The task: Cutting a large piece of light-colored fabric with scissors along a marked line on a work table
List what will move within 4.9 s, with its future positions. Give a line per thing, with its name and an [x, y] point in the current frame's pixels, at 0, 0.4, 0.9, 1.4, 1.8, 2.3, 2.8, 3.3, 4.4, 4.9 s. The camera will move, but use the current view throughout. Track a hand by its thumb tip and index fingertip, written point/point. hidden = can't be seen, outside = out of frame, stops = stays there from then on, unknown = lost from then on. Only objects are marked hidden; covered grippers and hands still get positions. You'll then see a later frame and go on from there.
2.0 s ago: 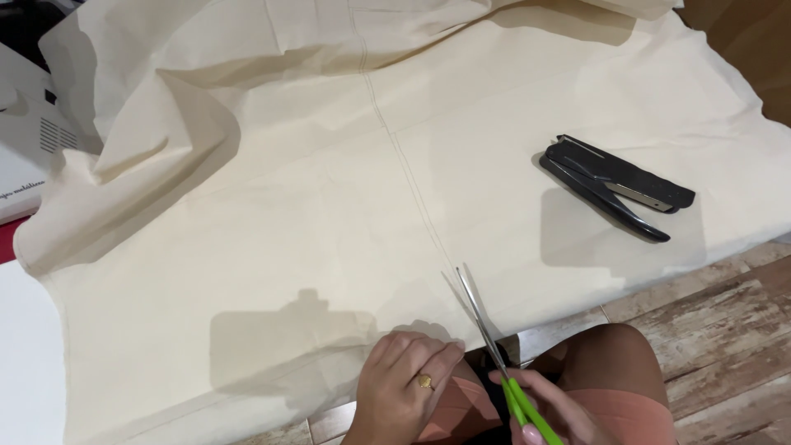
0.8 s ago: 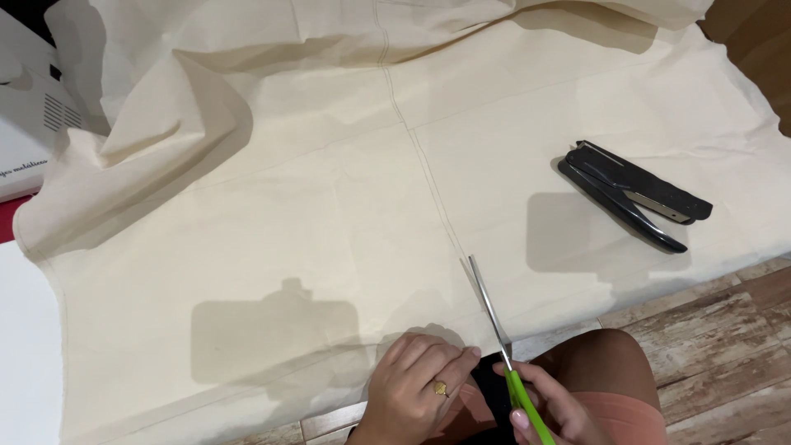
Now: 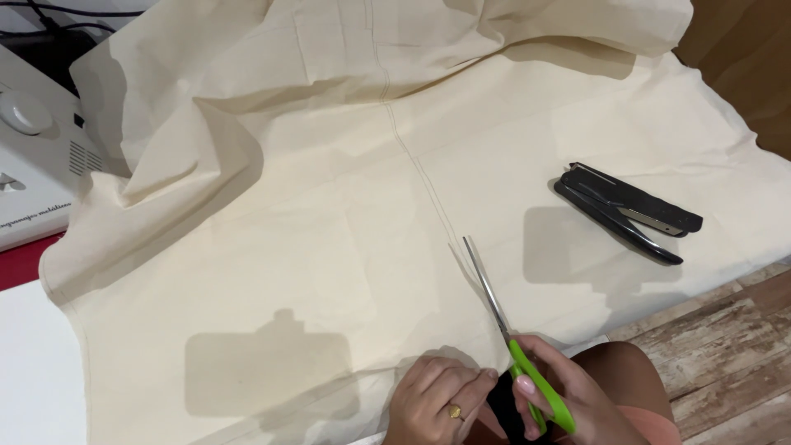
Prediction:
green-handled scissors: [510, 341] [511, 342] [498, 307] [494, 300] [487, 282] [478, 265] [475, 261] [458, 223] [444, 196] [445, 199]
left hand: [495, 374]/[493, 375] [492, 372]/[492, 373] [495, 374]/[493, 375] [492, 373]/[491, 377] [490, 378]/[491, 381] [480, 386]/[491, 381] [487, 381]/[491, 382] [487, 380]/[493, 381] unknown
right hand: [517, 380]/[497, 351] [515, 381]/[496, 348] [502, 343]/[485, 319] [498, 334]/[483, 310] [488, 317]/[476, 296] [476, 291]/[465, 287] [472, 288]/[466, 290] [458, 242]/[457, 248] [442, 211]/[438, 216] [447, 212]/[441, 216]

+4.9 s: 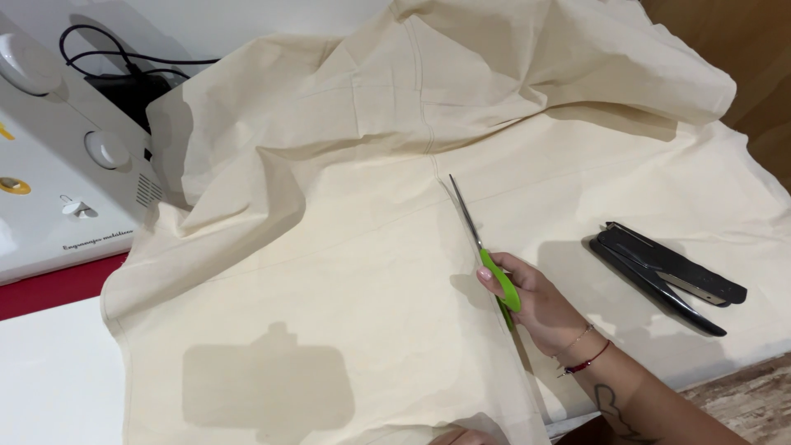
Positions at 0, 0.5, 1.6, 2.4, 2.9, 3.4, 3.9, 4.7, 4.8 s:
green-handled scissors: [482, 250] [488, 252] [694, 297] [625, 233] [526, 348] [516, 336] [517, 330] [520, 287] [520, 287]
large cream fabric: hidden hidden [421, 255] [418, 241] [429, 224] stops
black stapler: [669, 274] [669, 274] [681, 312] [600, 211] stops
right hand: [485, 264]/[476, 266] [494, 274]/[485, 277] [694, 343]/[688, 278] [634, 279]/[603, 237] [539, 379]/[514, 383] [512, 355]/[512, 380] [519, 353]/[527, 373] [548, 307]/[546, 308] [548, 307]/[548, 306]

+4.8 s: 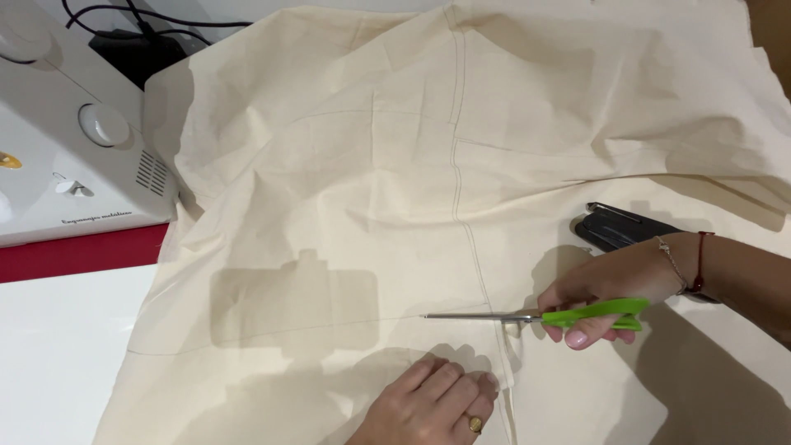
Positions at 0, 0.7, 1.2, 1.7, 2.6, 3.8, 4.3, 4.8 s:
green-handled scissors: [539, 319] [542, 320] [529, 343] [519, 352] [504, 354] [497, 352] [493, 323] [490, 324]
left hand: [489, 373]/[465, 413] [490, 367]/[462, 410] [483, 374]/[475, 372] [481, 380]/[471, 378] [475, 381]/[462, 381] [472, 385]/[457, 379] [471, 384]/[451, 384] [471, 385]/[451, 384]
right hand: [567, 352]/[567, 343] [570, 355]/[564, 345] [567, 379]/[512, 361] [545, 376]/[491, 360] [508, 384]/[482, 362] [494, 389]/[478, 355] [494, 356]/[472, 329] [487, 359]/[473, 331]

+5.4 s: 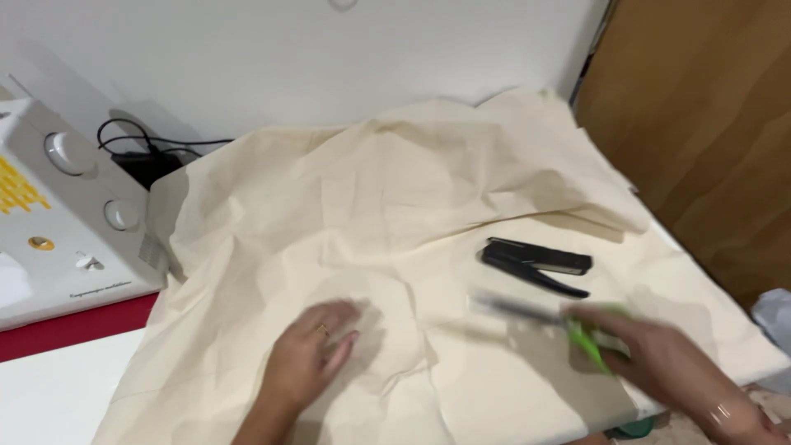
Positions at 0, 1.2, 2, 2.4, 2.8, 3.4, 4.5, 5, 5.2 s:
green-handled scissors: [566, 324] [551, 281] [630, 354] [612, 323] [527, 228] outside [484, 421] stops
large cream fabric: [395, 278] [404, 283] [417, 280] [415, 287] [415, 303] [417, 324] [402, 308] stops
black stapler: [536, 263] [573, 308] [656, 372] [637, 350] [540, 251] [565, 240] stops
left hand: [358, 341]/[355, 322] [369, 441]/[352, 369] [473, 237]/[465, 211] [438, 233]/[430, 205] [366, 347]/[353, 304] outside outside stops
right hand: [574, 359]/[556, 320] [561, 324]/[563, 271] [676, 410]/[633, 338] [627, 367]/[611, 307] [527, 264]/[543, 219] outside outside/[478, 425] outside/[472, 420] outside/[469, 426]

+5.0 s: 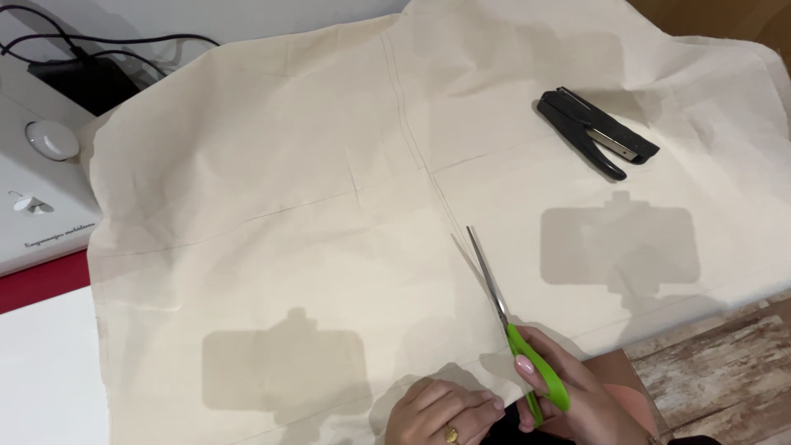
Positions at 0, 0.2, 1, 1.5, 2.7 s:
green-handled scissors: [508, 324] [507, 326] [498, 299] [487, 282] [469, 241]
right hand: [517, 362]/[498, 328] [514, 362]/[496, 334] [498, 331]/[483, 313] [488, 307]/[477, 302] [465, 258]/[470, 275]

